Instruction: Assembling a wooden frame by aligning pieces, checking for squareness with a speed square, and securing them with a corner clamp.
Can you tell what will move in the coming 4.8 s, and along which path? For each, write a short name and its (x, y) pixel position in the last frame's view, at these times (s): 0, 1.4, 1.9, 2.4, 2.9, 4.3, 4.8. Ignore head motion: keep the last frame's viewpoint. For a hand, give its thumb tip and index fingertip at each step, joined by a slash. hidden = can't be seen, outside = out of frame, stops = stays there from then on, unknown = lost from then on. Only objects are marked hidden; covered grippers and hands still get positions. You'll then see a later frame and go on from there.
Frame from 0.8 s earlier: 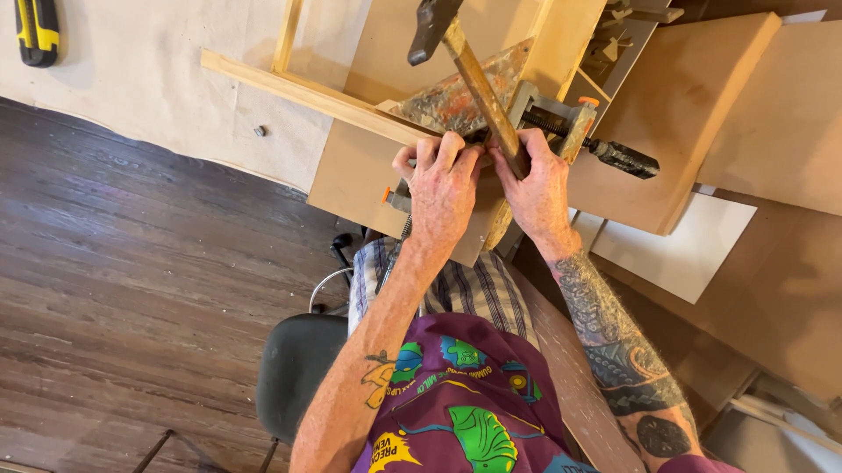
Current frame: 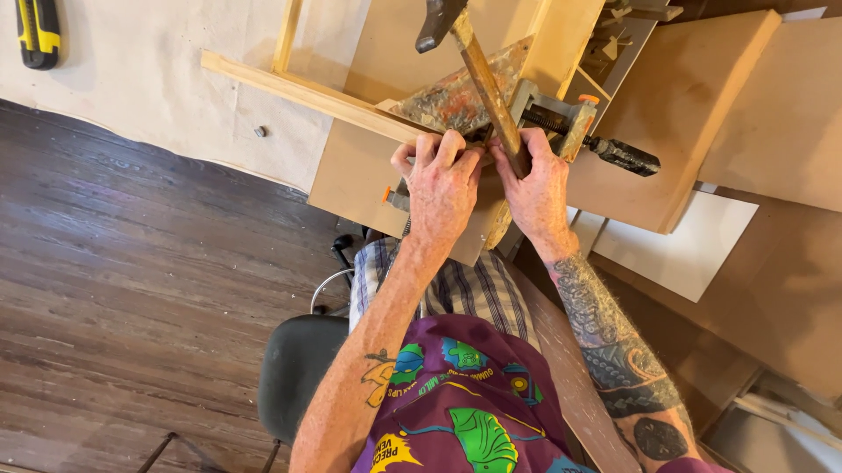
hammer with wooden handle: (479, 71) (527, 218) (533, 221) (526, 217) (526, 218) (530, 221) (545, 222)
left hand: (478, 158)/(472, 163) (476, 160)/(477, 165) (479, 157)/(472, 170) (480, 162)/(475, 165) (479, 160)/(473, 167) (474, 179)/(478, 95) (476, 177)/(479, 94)
right hand: (493, 148)/(507, 143) (535, 286)/(547, 245) (539, 286)/(554, 244) (536, 286)/(547, 244) (536, 286)/(548, 245) (541, 303)/(545, 290) (539, 305)/(546, 293)

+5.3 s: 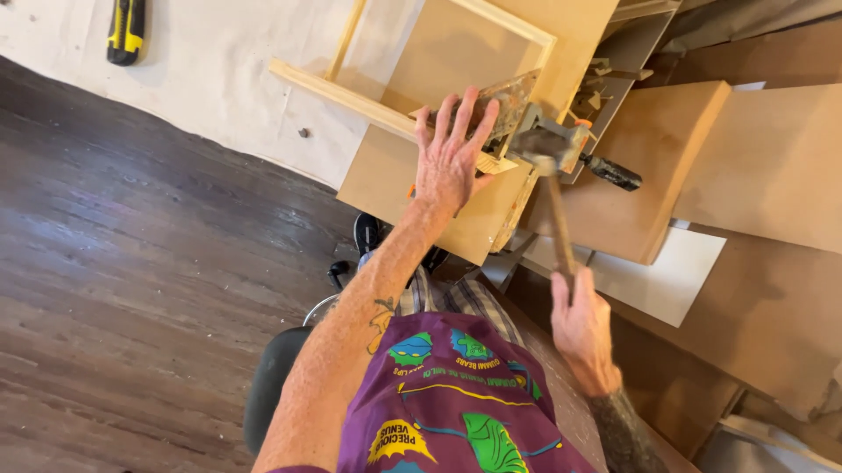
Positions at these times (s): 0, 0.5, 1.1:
hammer with wooden handle: (556, 210) (538, 220) (547, 216)

